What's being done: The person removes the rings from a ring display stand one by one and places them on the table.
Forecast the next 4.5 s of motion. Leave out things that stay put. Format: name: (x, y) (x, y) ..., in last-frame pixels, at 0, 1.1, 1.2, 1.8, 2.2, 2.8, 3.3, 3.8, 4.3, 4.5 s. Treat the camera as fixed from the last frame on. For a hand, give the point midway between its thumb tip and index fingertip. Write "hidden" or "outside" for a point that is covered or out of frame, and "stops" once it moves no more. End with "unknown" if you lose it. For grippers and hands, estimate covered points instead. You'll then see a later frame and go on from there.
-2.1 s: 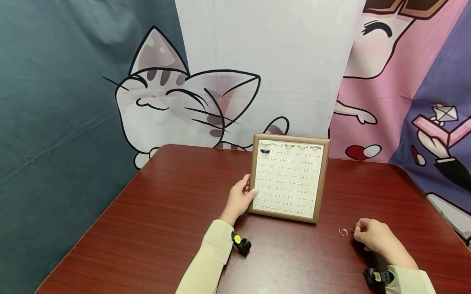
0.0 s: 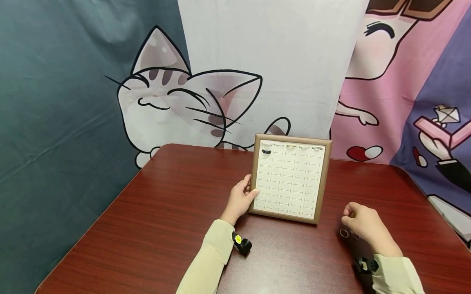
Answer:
right hand: (348, 220) (325, 190) (322, 187) (308, 175) (300, 165) (294, 151) stops

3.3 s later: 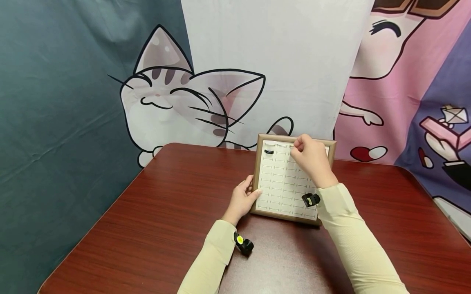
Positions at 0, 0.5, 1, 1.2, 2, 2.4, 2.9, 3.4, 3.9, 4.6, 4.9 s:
gold ring: (291, 147) (291, 147) (291, 148) (291, 148) (291, 147) (292, 147) (292, 147) (292, 146) (294, 147) (312, 153) (322, 162)
right hand: (297, 148) (296, 148) (297, 148) (296, 149) (297, 148) (297, 148) (298, 149) (299, 149) (300, 149) (317, 158) (327, 167)

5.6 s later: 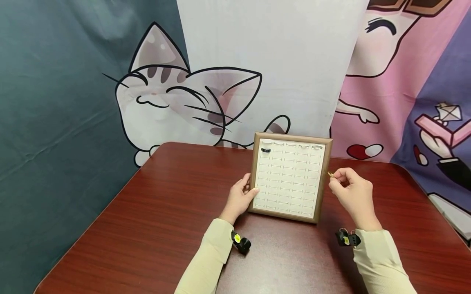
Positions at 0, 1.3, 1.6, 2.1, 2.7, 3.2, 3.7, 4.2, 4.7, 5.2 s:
gold ring: (331, 174) (356, 205) (356, 214) (349, 225) (345, 232) (344, 237) (345, 239) stops
right hand: (335, 180) (360, 210) (359, 218) (352, 232) (351, 241) (351, 246) stops

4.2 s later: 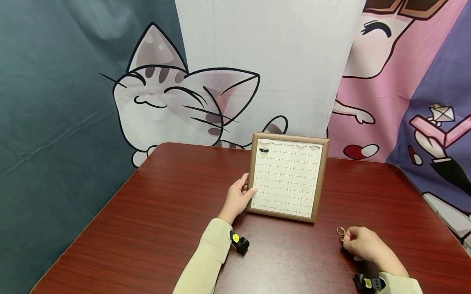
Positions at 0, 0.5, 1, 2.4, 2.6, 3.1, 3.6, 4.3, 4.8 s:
right hand: (349, 248) (349, 248) (347, 247) (336, 212) (329, 203) (317, 186) (312, 178) (307, 163) (306, 155)

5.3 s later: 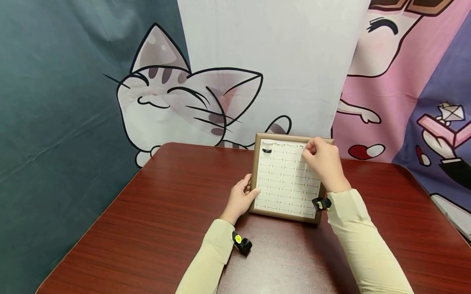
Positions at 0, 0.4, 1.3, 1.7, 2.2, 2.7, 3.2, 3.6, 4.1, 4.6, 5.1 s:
thin silver ring: (303, 147) (303, 147) (302, 146) (302, 147) (304, 147) (305, 148) (306, 150) (314, 160) (326, 177) (340, 192) (354, 207)
right hand: (309, 151) (308, 148) (307, 149) (308, 150) (312, 151) (312, 153) (313, 155) (321, 164) (331, 181) (345, 197) (358, 212)

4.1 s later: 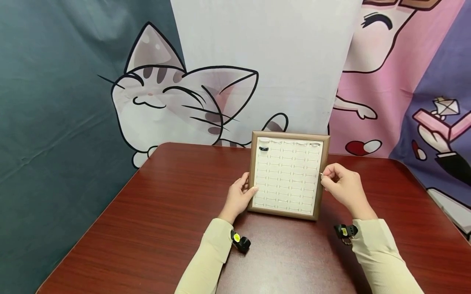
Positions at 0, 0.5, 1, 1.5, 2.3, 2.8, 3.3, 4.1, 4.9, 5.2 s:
thin silver ring: (322, 174) (336, 189) (350, 203) (354, 217) (357, 233) stops
right hand: (328, 178) (342, 194) (355, 208) (358, 221) (363, 240) (363, 242) (364, 244) (364, 243) (360, 236) (349, 224)

